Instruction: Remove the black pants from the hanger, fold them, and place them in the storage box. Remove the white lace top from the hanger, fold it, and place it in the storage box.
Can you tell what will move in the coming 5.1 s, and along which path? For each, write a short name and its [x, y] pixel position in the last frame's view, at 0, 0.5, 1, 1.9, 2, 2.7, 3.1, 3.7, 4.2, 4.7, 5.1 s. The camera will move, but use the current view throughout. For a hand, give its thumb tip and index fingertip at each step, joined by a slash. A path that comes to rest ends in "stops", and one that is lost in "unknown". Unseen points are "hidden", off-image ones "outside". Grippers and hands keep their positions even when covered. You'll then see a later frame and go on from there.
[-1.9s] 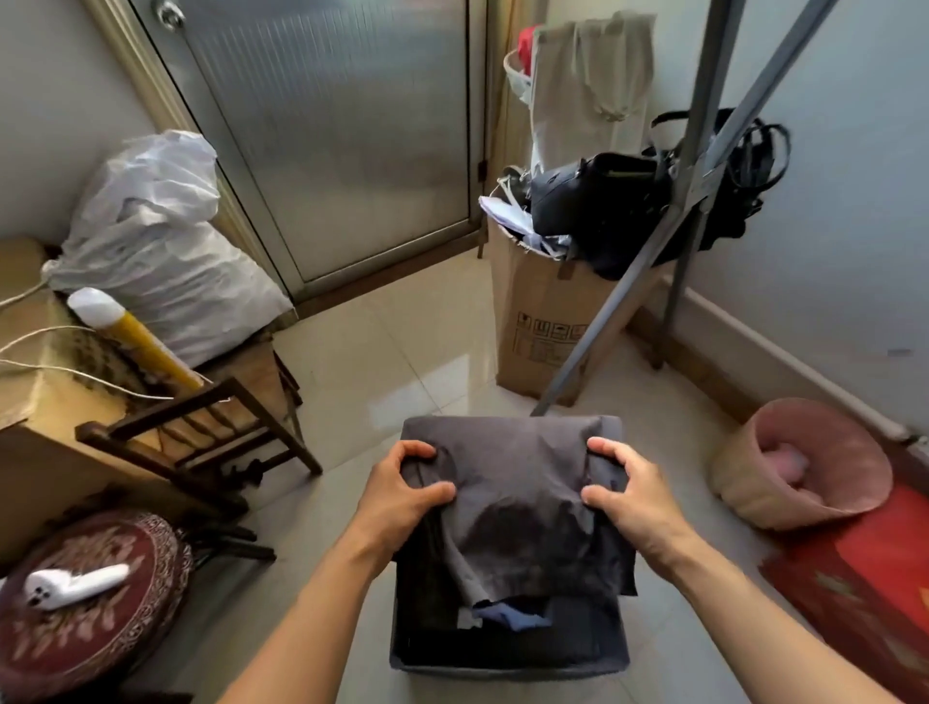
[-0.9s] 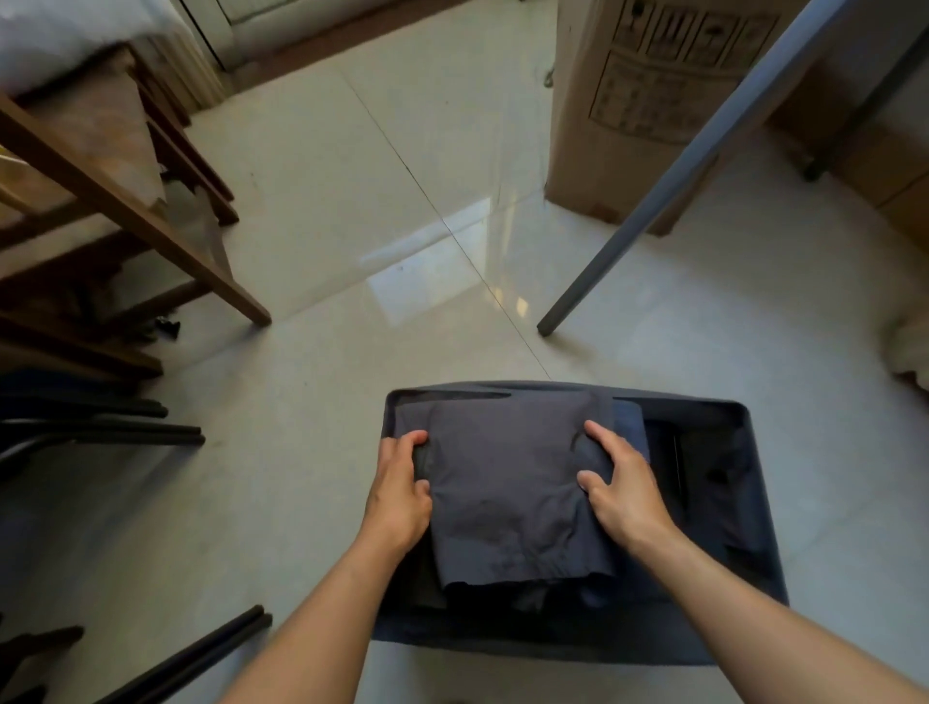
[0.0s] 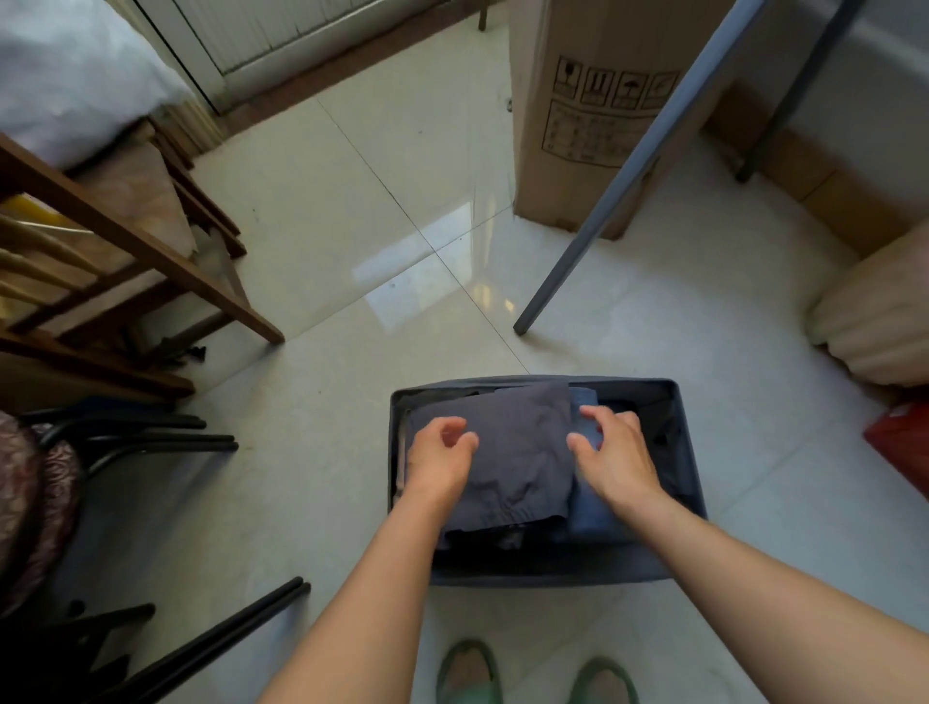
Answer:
left hand: [474, 436]/[470, 423] [615, 441]/[613, 419] unknown
right hand: [574, 432]/[582, 409] [815, 457]/[780, 467] unknown

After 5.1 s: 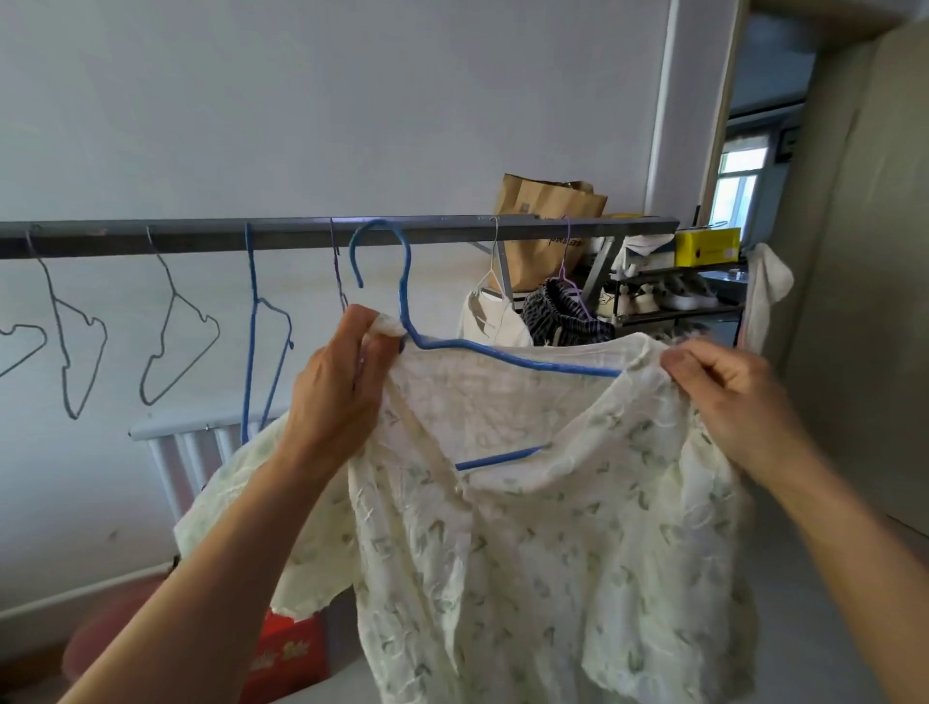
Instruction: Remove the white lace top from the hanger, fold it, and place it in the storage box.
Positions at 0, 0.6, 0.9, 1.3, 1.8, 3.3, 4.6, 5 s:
white floral lace top: [508, 537] [422, 528] [409, 541] [420, 559] [359, 590] [214, 589] [221, 641] [239, 608]
blue plastic hanger: [457, 385] [406, 391] [373, 399] [371, 396] [387, 423] [438, 271] [249, 381] [249, 381]
left hand: [384, 328]/[382, 343] [337, 335]/[336, 358] [299, 347]/[301, 369] [287, 363]/[291, 393] [292, 365]/[301, 390] [194, 413]/[222, 408] [8, 499]/[17, 499] [39, 517]/[49, 538]
right hand: [663, 352]/[665, 388] [603, 357]/[588, 355] [588, 380]/[572, 371] [570, 404]/[561, 403] [538, 390]/[523, 373] [519, 246]/[508, 291] [343, 436]/[343, 450] [345, 394]/[355, 423]

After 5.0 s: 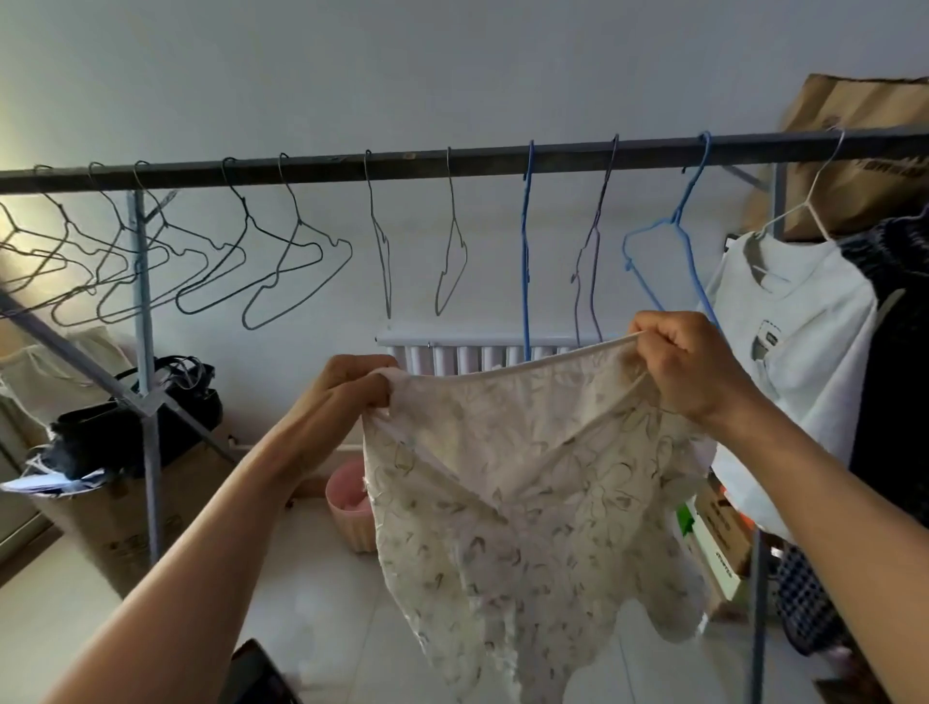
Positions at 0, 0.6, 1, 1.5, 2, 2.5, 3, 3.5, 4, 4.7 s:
white floral lace top: [523, 515] [525, 544] [515, 526] [513, 557] [511, 530] [527, 585] [536, 558] [482, 566] [374, 584] [327, 699]
left hand: [389, 393]/[392, 410] [393, 396]/[393, 404] [409, 374]/[402, 400] [394, 411]/[384, 423] [397, 379]/[383, 403] [484, 376]/[502, 406] [534, 398]/[514, 322] [512, 383]/[506, 384] [368, 384]/[379, 387] [288, 431]/[302, 443]
right hand: [642, 332]/[646, 367] [629, 358]/[612, 365] [633, 378]/[656, 397] [633, 372]/[648, 402] [599, 367]/[630, 396] [498, 371]/[496, 398] [494, 383]/[484, 383] [516, 419]/[532, 407] [419, 524]/[424, 504] [383, 523]/[377, 516]

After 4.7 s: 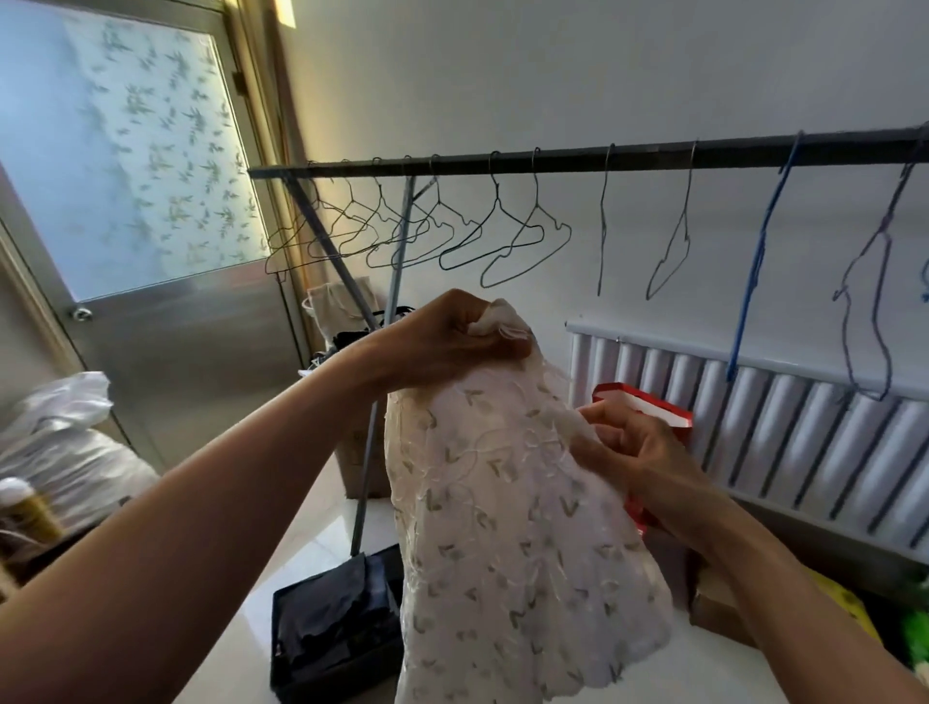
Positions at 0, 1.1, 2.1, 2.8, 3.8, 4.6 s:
white floral lace top: [515, 530] [527, 427] [531, 443] [518, 461] [527, 462] [549, 428]
left hand: [530, 344]/[534, 357] [574, 244]/[577, 274] [477, 234]/[506, 257] [518, 373]/[503, 293] [514, 385]/[519, 383] [490, 411]/[541, 438]
right hand: [574, 437]/[568, 433] [606, 383]/[589, 384] [541, 372]/[565, 357] [545, 410]/[585, 354] [580, 383]/[561, 381] [576, 384]/[571, 376]

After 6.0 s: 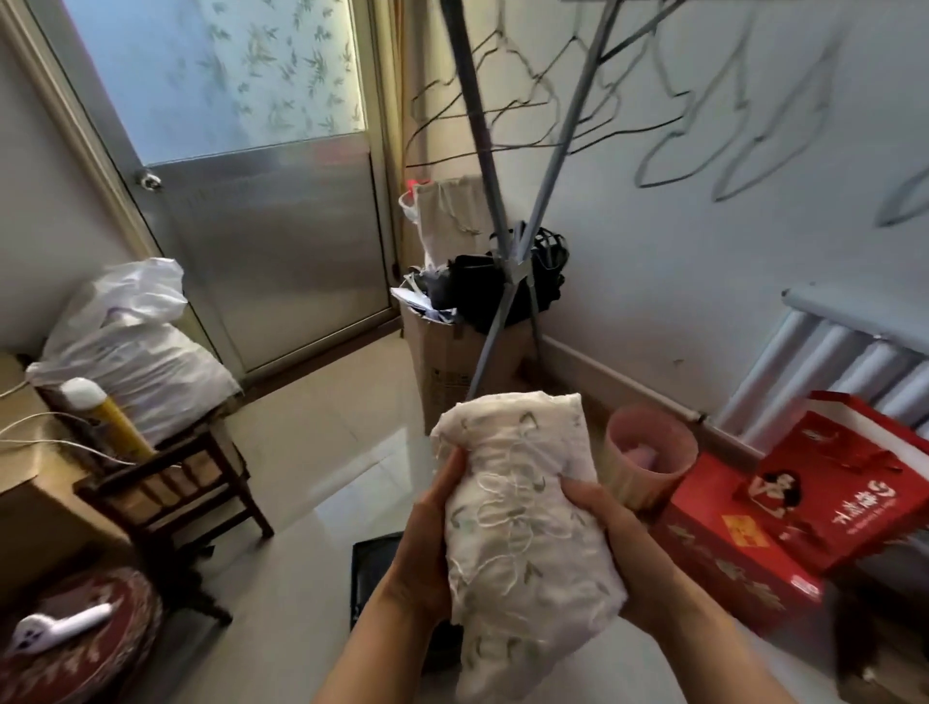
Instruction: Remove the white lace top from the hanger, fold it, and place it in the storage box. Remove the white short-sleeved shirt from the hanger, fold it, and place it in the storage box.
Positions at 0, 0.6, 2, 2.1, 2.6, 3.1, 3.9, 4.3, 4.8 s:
white floral lace top: [523, 530] [422, 467] [381, 580] [385, 584] [380, 562] [380, 562] [380, 562] hidden hidden
left hand: [454, 444]/[516, 463] [421, 453]/[399, 455] [369, 586]/[362, 564] [373, 587]/[364, 566] [377, 564]/[373, 559] [402, 518]/[408, 518] [628, 497]/[647, 498] outside unknown
right hand: [540, 480]/[507, 491] [442, 457]/[440, 459] [401, 566]/[409, 564] [402, 566]/[412, 565] [416, 550]/[427, 561] [448, 522]/[442, 536] [859, 646]/[829, 644] unknown

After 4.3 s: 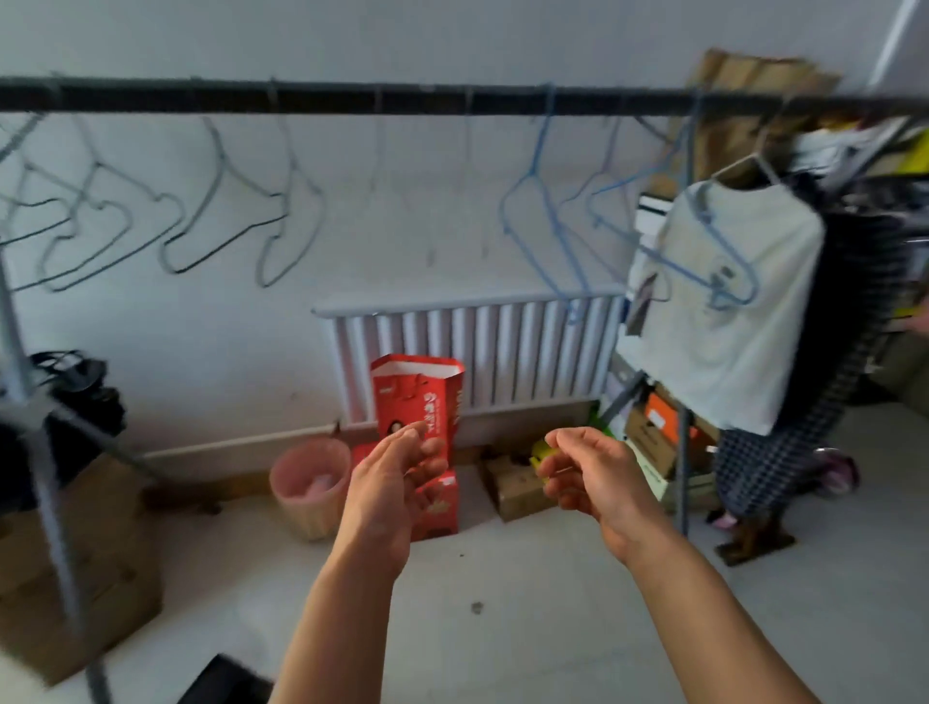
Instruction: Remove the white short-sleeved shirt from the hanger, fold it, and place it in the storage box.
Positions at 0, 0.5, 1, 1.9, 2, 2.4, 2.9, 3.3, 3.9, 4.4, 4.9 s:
white shirt with chest pocket: [733, 305] [733, 305] [717, 311] [816, 377] [847, 390] [879, 437] [835, 421] [766, 408] [678, 421] [660, 422] [668, 405]
white wire hanger: [752, 164] [752, 164] [765, 162] [860, 213] [893, 222] outside [913, 271] [823, 248] [811, 266] outside [768, 162]
left hand: [420, 432]/[431, 426] [717, 341]/[724, 341] [727, 291]/[738, 290] [799, 276]/[811, 272] [804, 275]/[810, 270] [806, 315]/[807, 297] [834, 263]/[828, 274] [754, 238]/[771, 249] [736, 247]/[754, 256] [727, 267]/[731, 274] [737, 243]/[734, 252]
right hand: [556, 438]/[546, 447] [807, 314]/[797, 324] [777, 195]/[791, 198] outside outside outside outside outside outside/[928, 257] outside [840, 161]/[808, 192]

